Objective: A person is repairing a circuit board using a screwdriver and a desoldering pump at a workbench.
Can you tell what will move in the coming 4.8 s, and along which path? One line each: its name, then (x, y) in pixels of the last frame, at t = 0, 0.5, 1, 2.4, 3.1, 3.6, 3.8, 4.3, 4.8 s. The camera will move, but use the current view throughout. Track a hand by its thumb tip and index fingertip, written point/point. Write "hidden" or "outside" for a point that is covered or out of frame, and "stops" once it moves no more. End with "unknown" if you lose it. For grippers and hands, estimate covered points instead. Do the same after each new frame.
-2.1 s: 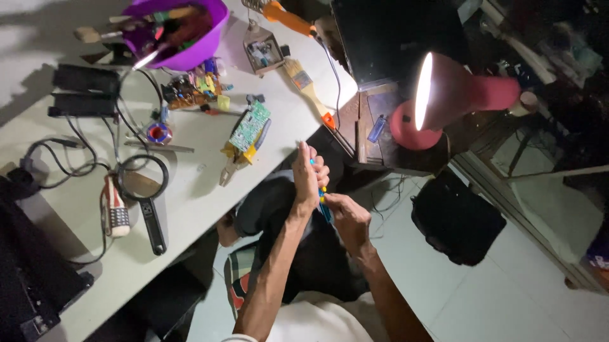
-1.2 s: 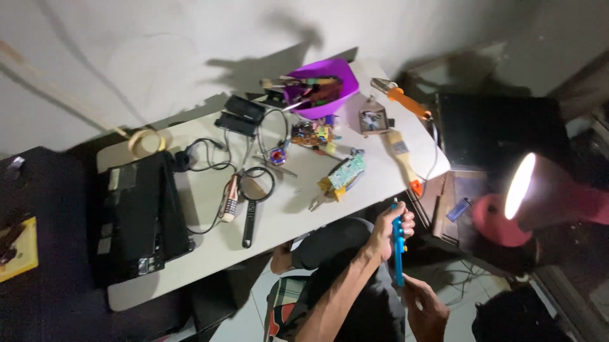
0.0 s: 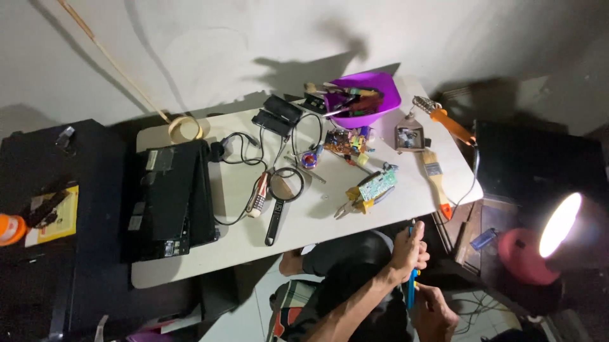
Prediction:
blue desoldering pump: (413, 269) (413, 274) (415, 272) (412, 273) (418, 265) (421, 269) (421, 271) (426, 262) (461, 285)
left hand: (421, 221)/(412, 241) (422, 224)/(417, 242) (416, 219)/(420, 238) (417, 220)/(416, 240) (418, 220)/(430, 236) (424, 225)/(443, 236) (427, 227)/(443, 236) (424, 225)/(435, 233) (432, 239)/(449, 256)
right hand: (417, 288)/(414, 288) (419, 294)/(417, 288) (415, 316)/(416, 304) (417, 286)/(414, 285) (414, 306)/(415, 292) (418, 314)/(425, 290) (414, 290)/(420, 279) (428, 286)/(421, 277) (508, 289)/(484, 272)

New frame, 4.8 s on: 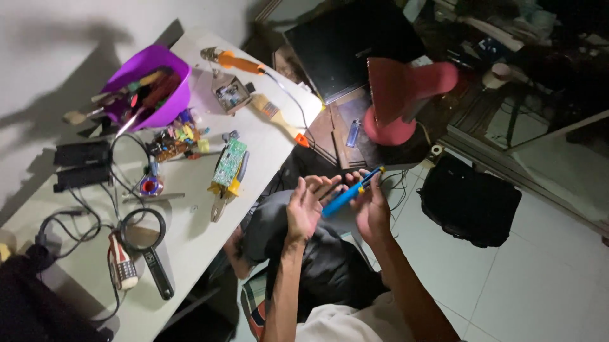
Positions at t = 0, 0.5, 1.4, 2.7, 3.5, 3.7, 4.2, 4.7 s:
blue desoldering pump: (350, 193) (348, 190) (333, 187) (320, 189) (298, 208) (311, 207) (323, 201) (321, 199)
left hand: (300, 178)/(321, 181) (353, 194)/(353, 190) (322, 186)/(328, 175) (312, 192)/(337, 183) (290, 211)/(321, 200) (304, 212)/(334, 201) (319, 205)/(344, 204) (316, 201)/(341, 201)
right hand: (379, 171)/(360, 168) (363, 156)/(345, 186) (344, 159)/(324, 173) (355, 283)/(341, 270) outside outside (273, 334)/(274, 329) outside

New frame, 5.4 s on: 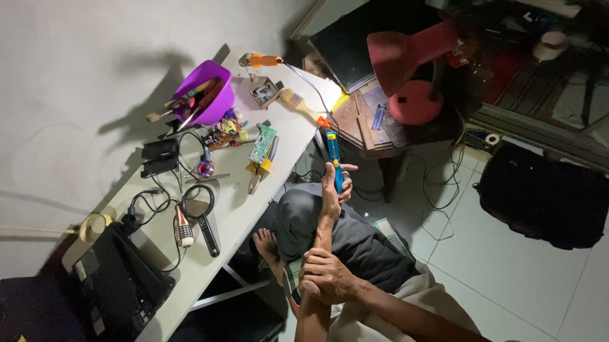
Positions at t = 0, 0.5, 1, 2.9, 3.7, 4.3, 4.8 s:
blue desoldering pump: (335, 162) (334, 161) (342, 165) (324, 171) (321, 172) (326, 170) (318, 169)
left hand: (331, 164)/(356, 168) (329, 165)/(353, 171) (340, 165)/(352, 175) (328, 183)/(329, 185) (312, 174)/(315, 172) (314, 159)/(331, 162) (309, 160)/(327, 169)
right hand: (304, 280)/(303, 286) (305, 279)/(304, 284) (347, 138)/(331, 146) (313, 163)/(314, 173) (319, 164)/(319, 174) (324, 161)/(321, 167) (323, 132)/(313, 148)

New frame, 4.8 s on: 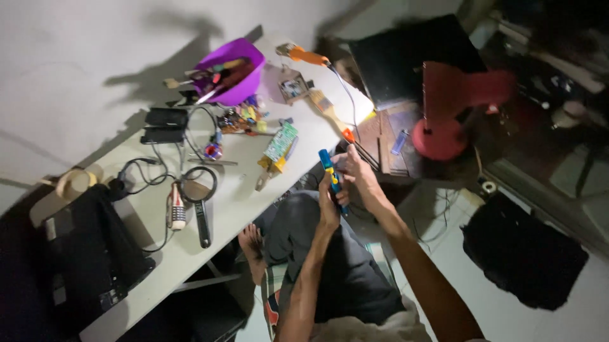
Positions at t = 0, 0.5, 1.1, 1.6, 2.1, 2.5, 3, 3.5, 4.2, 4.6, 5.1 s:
blue desoldering pump: (333, 181) (221, 154) (216, 112) (217, 112) (223, 115) (224, 110) (226, 113) (230, 116) stops
orange soldering iron: (305, 56) (305, 56) (306, 49) (340, 143) (321, 166) (317, 176) (310, 183) stops
left hand: (326, 170)/(341, 182) (223, 149)/(228, 141) (214, 106)/(218, 105) (207, 107)/(225, 100) (209, 112)/(227, 110) (210, 109)/(227, 108) (214, 108)/(225, 96) (217, 114)/(222, 99) (219, 111)/(225, 97) stops
right hand: (349, 146)/(333, 158) (305, 77)/(318, 68) (304, 49)/(304, 42) (333, 133)/(341, 133) (317, 160)/(316, 154) (306, 170)/(312, 164) (299, 179)/(302, 170) stops

